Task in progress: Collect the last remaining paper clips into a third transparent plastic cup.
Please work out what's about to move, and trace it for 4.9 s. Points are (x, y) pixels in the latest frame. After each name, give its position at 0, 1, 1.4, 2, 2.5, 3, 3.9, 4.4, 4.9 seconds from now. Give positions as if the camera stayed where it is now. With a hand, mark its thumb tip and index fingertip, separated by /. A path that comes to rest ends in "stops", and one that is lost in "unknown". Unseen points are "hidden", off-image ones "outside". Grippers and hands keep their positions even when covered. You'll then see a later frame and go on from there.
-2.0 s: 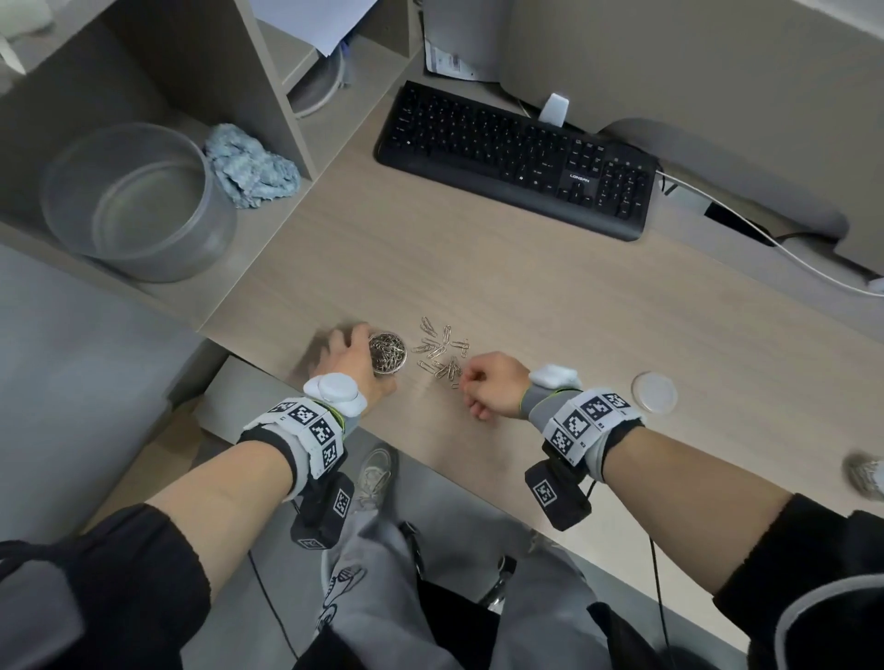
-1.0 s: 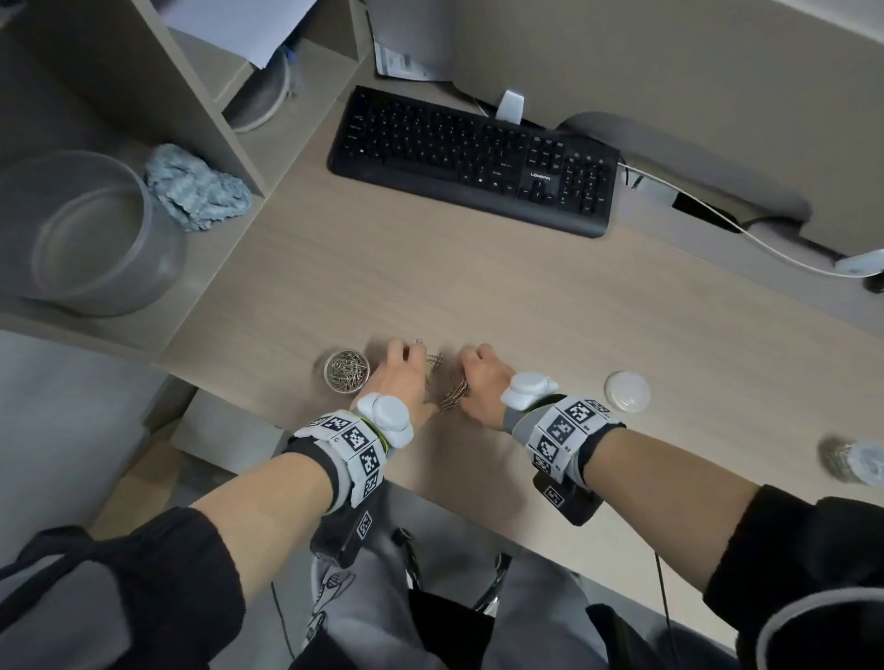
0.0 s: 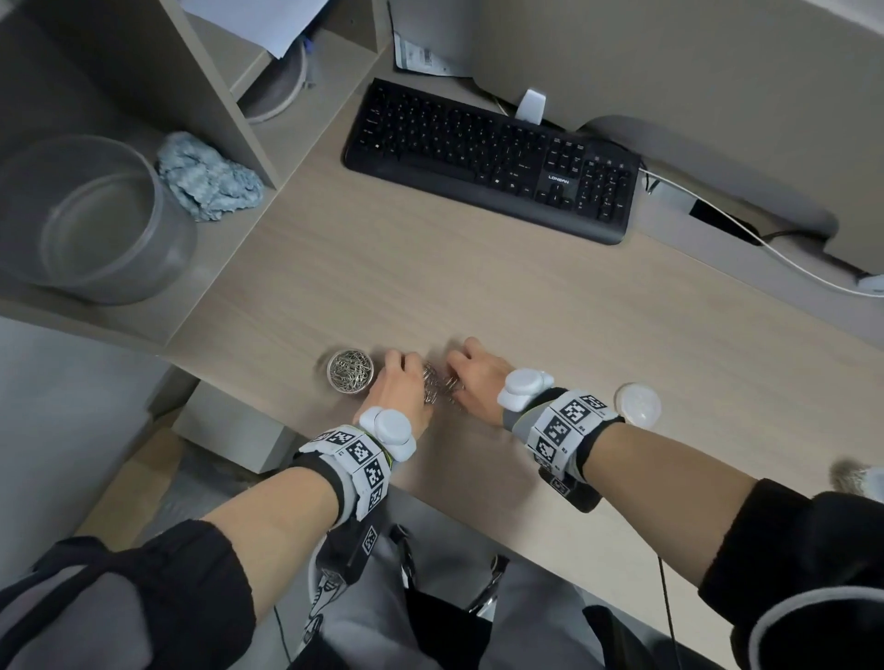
bunch of metal paper clips: (438, 384) (452, 383) (420, 371) (357, 363) (358, 369) (353, 368) (439, 401) stops
left hand: (428, 407)/(414, 368) (432, 393)/(437, 382) (404, 379)/(405, 375) (351, 373)/(350, 365) (328, 378)/(351, 359) (336, 375)/(335, 365) (348, 369)/(333, 368) (355, 361)/(340, 367) (368, 370)/(357, 373)
right hand: (464, 391)/(456, 372) (475, 391)/(464, 379) (436, 360)/(442, 365) (358, 359)/(365, 363) (371, 363)/(367, 363) (357, 365)/(372, 355) (358, 380)/(373, 361) (403, 361)/(404, 355) (413, 370)/(420, 360)

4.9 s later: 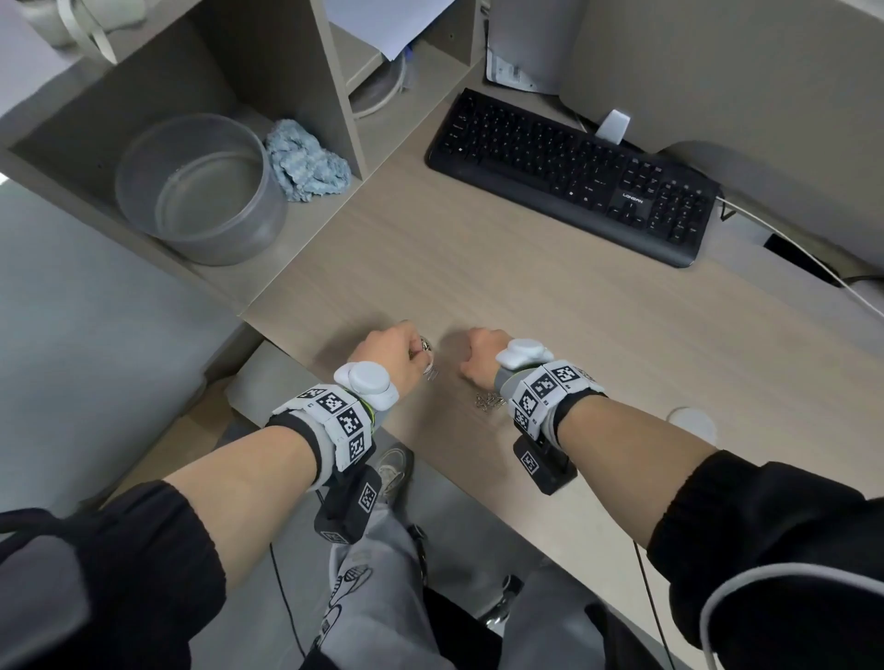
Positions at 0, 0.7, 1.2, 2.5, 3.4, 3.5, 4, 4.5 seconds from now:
bunch of metal paper clips: (488, 399) (488, 399) (488, 399) (501, 381) (400, 335) (397, 333) (490, 383) (490, 383)
left hand: (428, 354)/(417, 356) (441, 396)/(444, 374) (463, 406)/(460, 377) (483, 393)/(489, 385) (398, 351)/(403, 350) (401, 352)/(404, 347) (392, 342)/(414, 334) (474, 390)/(472, 352)
right hand: (467, 363)/(474, 355) (527, 380)/(534, 373) (510, 378)/(517, 351) (508, 394)/(498, 385) (416, 338)/(420, 340) (415, 346)/(415, 341) (479, 345)/(465, 345) (500, 395)/(513, 380)

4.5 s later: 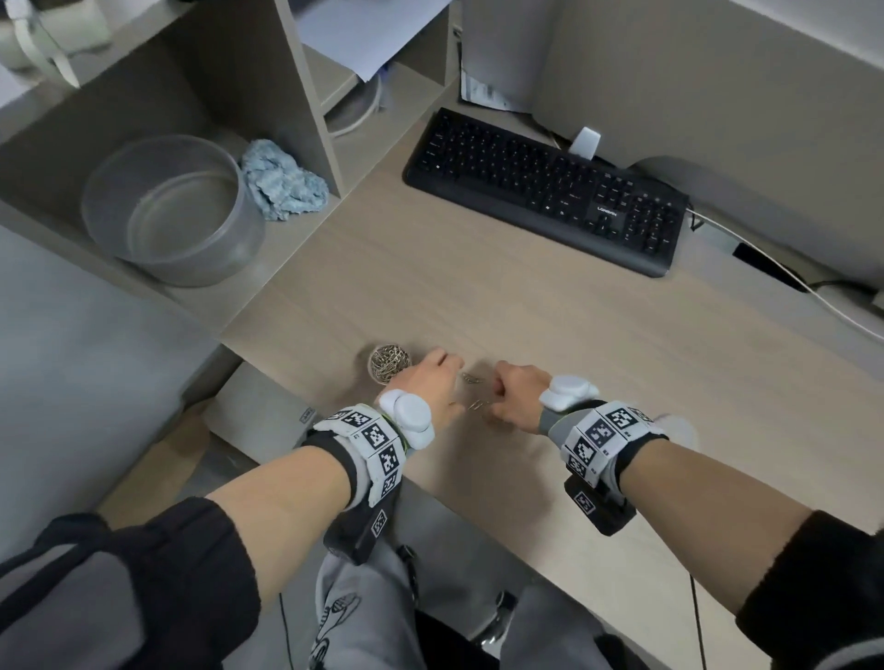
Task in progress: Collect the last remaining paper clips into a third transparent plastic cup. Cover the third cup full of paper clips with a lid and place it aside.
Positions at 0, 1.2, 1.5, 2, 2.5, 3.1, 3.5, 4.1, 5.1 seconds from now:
small clear plastic cup of paper clips: (389, 365) (389, 365) (389, 365) (389, 365) (389, 365) (387, 364) (393, 366) (532, 362) (634, 374)
round translucent plastic lid: (677, 432) (677, 432) (677, 432) (677, 432) (677, 432) (677, 432) (677, 432) hidden (687, 372)
bunch of metal paper clips: (475, 392) (499, 401) (477, 391) (436, 374) (389, 354) hidden hidden hidden hidden
left hand: (460, 406)/(457, 367) (465, 392)/(464, 389) (459, 395)/(466, 390) (454, 403)/(458, 400) (385, 357)/(390, 352) (398, 388)/(379, 341) (405, 395)/(390, 348) (540, 395)/(526, 346) (638, 404)/(624, 359)
right hand: (486, 410)/(498, 394) (501, 415)/(485, 409) (499, 414)/(497, 416) (501, 395)/(507, 398) (418, 359)/(419, 365) (408, 353)/(414, 350) (401, 357)/(414, 357) (578, 366)/(601, 369) (664, 380)/(672, 346)

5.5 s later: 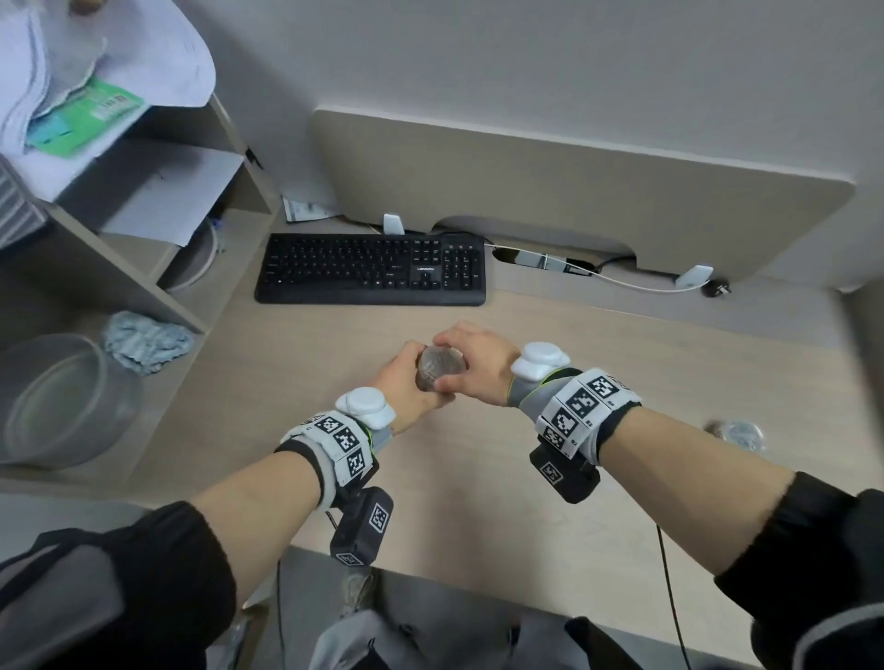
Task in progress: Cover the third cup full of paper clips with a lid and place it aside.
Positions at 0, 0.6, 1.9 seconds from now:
small clear plastic cup of paper clips: (439, 369) (434, 350) (831, 454)
round translucent plastic lid: (442, 363) (439, 339) (847, 449)
left hand: (454, 393)/(436, 362) (446, 378)/(436, 343) (722, 433)/(705, 385)
right hand: (436, 381)/(437, 343) (422, 347)/(447, 340) (809, 456)/(834, 453)

